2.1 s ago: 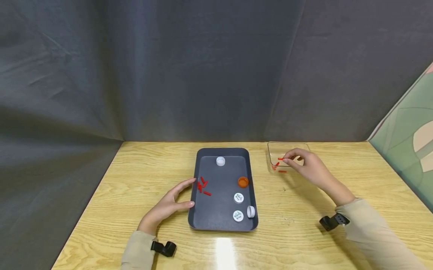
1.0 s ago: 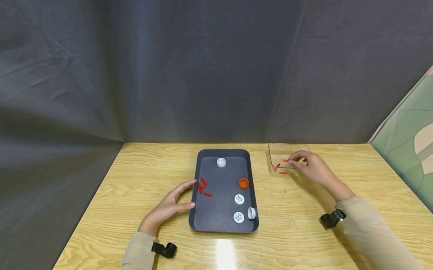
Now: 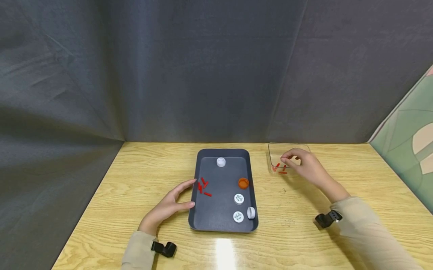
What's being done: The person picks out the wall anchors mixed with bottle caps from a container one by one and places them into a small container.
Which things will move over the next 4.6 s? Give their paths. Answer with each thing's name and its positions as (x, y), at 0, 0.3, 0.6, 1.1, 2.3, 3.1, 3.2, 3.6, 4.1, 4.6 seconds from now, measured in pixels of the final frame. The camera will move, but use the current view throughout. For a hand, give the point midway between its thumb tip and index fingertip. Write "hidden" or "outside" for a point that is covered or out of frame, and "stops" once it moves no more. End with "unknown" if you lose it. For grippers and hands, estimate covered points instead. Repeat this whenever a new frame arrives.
right hand: (286, 159) (280, 161) (271, 165) (254, 174) (216, 182) (209, 180) stops

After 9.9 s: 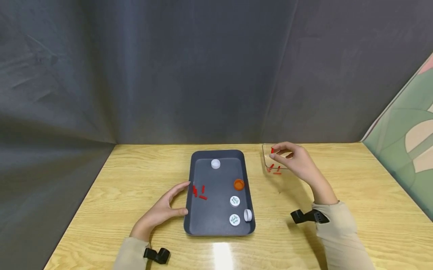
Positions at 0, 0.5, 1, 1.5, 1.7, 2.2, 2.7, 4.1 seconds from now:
red wall anchor: (273, 151) (280, 151) (283, 154) (282, 156) (279, 164) (275, 166) (275, 166) hidden
right hand: (276, 152) (284, 153) stops

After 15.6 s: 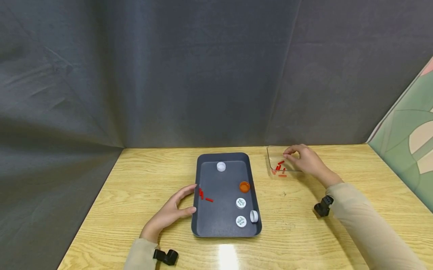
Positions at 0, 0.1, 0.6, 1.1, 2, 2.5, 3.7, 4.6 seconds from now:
right hand: (289, 155) (289, 155) (289, 156) (285, 158) (266, 164) (250, 166) (215, 179) (210, 190)

